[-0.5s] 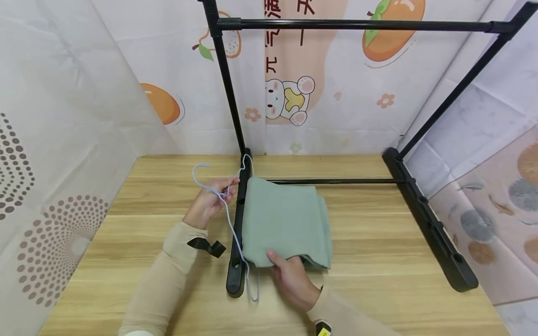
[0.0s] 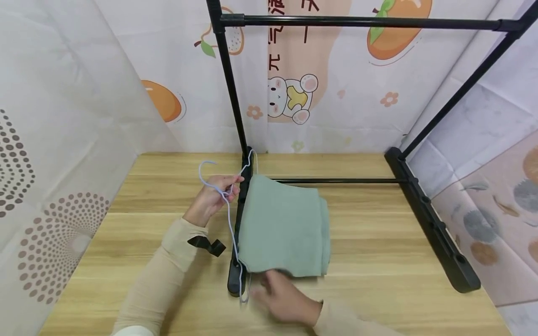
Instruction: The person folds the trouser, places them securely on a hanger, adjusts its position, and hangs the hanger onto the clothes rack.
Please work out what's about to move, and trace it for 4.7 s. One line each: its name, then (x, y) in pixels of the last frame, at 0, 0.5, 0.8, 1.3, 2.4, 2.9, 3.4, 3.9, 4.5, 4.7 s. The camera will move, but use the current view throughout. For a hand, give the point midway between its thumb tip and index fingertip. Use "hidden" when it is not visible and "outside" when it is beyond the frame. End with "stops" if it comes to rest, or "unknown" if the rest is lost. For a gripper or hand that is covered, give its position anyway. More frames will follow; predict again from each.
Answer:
light blue wire hanger: (235, 213) (233, 214) (232, 213) (232, 213) (233, 211) (236, 212) (238, 211) (248, 211) (250, 210) (253, 210)
left hand: (237, 179) (235, 178) (234, 177) (236, 177) (236, 176) (239, 178) (240, 174) (250, 174) stops
right hand: (250, 285) (315, 208) (314, 206) (328, 207) (325, 225) (325, 223) (314, 220) (288, 215) (253, 225) (249, 228)

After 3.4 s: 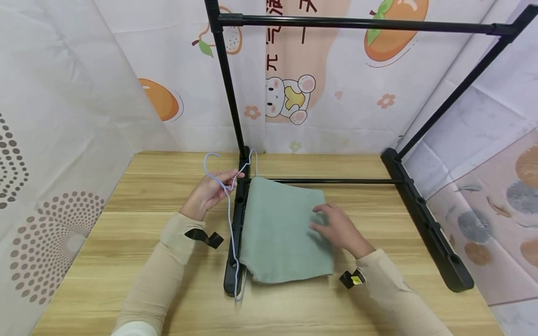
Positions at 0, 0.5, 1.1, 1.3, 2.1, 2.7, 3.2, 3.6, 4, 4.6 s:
light blue wire hanger: (235, 211) (244, 211) (247, 210) (250, 210) (256, 200) (287, 166) (313, 127) (327, 98) (333, 82) hidden
folded green trousers: (286, 231) (283, 231) (288, 228) (290, 223) (292, 219) (284, 208) (301, 193) (311, 174) (323, 160) hidden
left hand: (237, 174) (247, 174) (248, 172) (249, 171) (256, 158) (272, 124) (283, 92) (289, 77) (292, 64) unknown
right hand: (311, 220) (285, 214) (250, 224) (246, 228) (246, 225) (282, 192) (330, 156) (358, 118) (367, 93) unknown

